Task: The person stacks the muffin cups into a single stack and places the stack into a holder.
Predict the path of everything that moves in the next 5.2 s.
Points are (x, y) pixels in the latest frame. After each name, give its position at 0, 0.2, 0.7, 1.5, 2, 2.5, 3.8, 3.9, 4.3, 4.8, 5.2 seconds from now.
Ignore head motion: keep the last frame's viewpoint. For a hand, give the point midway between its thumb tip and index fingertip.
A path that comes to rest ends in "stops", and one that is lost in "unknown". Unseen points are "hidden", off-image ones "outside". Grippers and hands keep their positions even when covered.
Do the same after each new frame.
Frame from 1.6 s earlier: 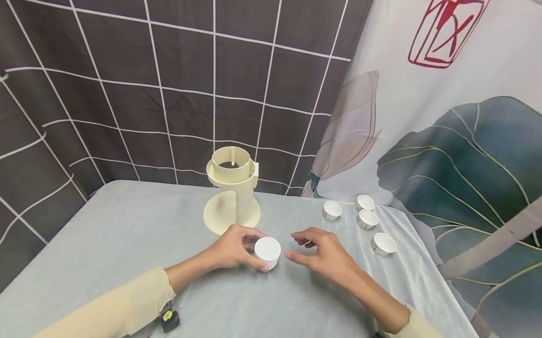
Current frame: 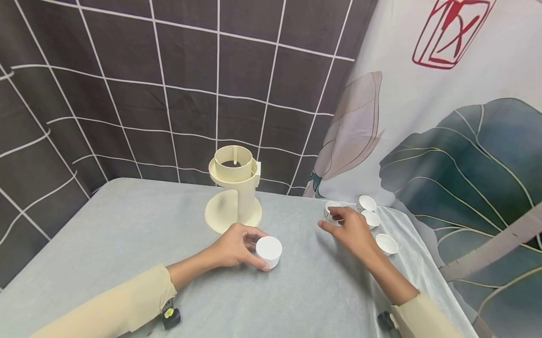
white paper muffin cup: (333, 209) (333, 209) (334, 209) (332, 208) (331, 210) (326, 215) (308, 221) (308, 221) (299, 223) (290, 225) (286, 226)
right hand: (328, 216) (331, 212) (336, 208) (334, 209) (331, 209) (326, 216) (308, 220) (307, 220) (298, 223) (289, 225) (285, 225)

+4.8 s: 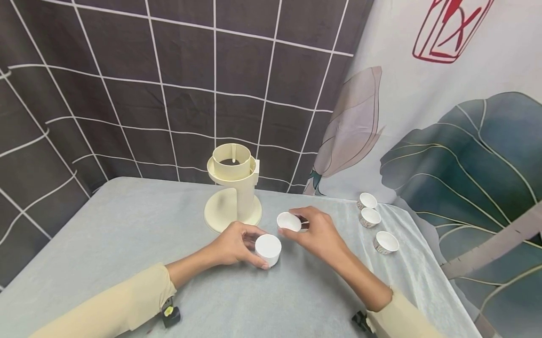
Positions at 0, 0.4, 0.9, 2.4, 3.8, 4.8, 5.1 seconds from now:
white paper muffin cup: (289, 223) (285, 225) (277, 229) (268, 247) stops
right hand: (288, 223) (284, 223) (274, 230) (268, 248) (272, 250) (307, 243) (324, 240)

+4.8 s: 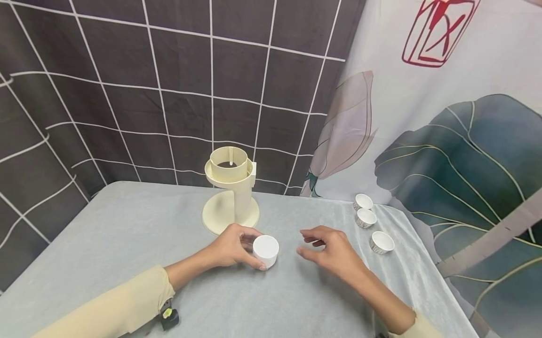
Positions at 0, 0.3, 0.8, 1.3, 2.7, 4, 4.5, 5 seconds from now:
white paper muffin cup: (381, 242) (381, 242) (381, 242) (381, 242) (378, 239) (356, 235) (349, 235) (340, 233)
right hand: (303, 243) (320, 240) (349, 237) (371, 233) (380, 238) (355, 233) (347, 232) (339, 231)

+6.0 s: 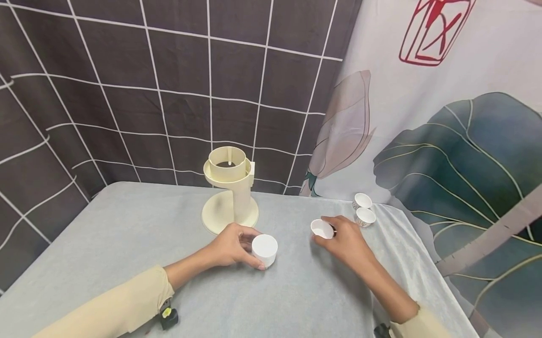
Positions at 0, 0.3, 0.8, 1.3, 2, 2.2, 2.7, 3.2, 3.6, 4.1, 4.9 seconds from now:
white paper muffin cup: (322, 231) (318, 231) (309, 230) (297, 229) (283, 226) (279, 226) (268, 234) (266, 244) stops
right hand: (322, 229) (317, 229) (309, 229) (297, 228) (282, 225) (277, 225) (265, 235) (265, 244) stops

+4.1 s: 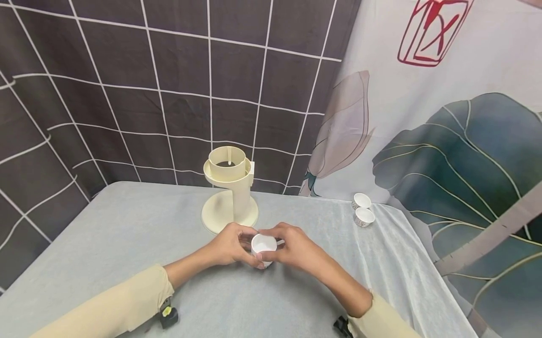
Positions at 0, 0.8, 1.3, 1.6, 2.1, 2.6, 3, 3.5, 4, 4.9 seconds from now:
right hand: (262, 247) (262, 246) (267, 249) (277, 249) (300, 235) (312, 231) (316, 231) (319, 231) (325, 228) (339, 221)

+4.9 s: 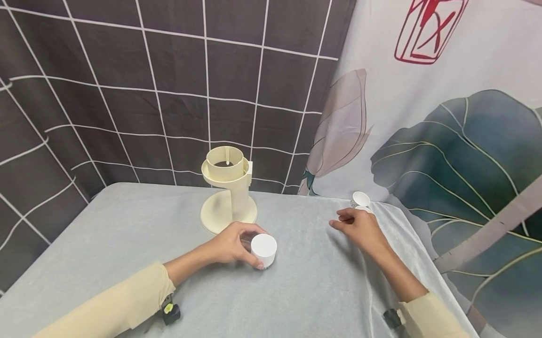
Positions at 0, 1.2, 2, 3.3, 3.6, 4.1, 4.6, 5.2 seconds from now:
white paper muffin cup: hidden hidden (362, 214) (361, 213) (361, 213) (360, 215) (355, 217) (345, 217)
right hand: (338, 220) (351, 213) (367, 211) (366, 217) (366, 219) (363, 221) (359, 221) (347, 218)

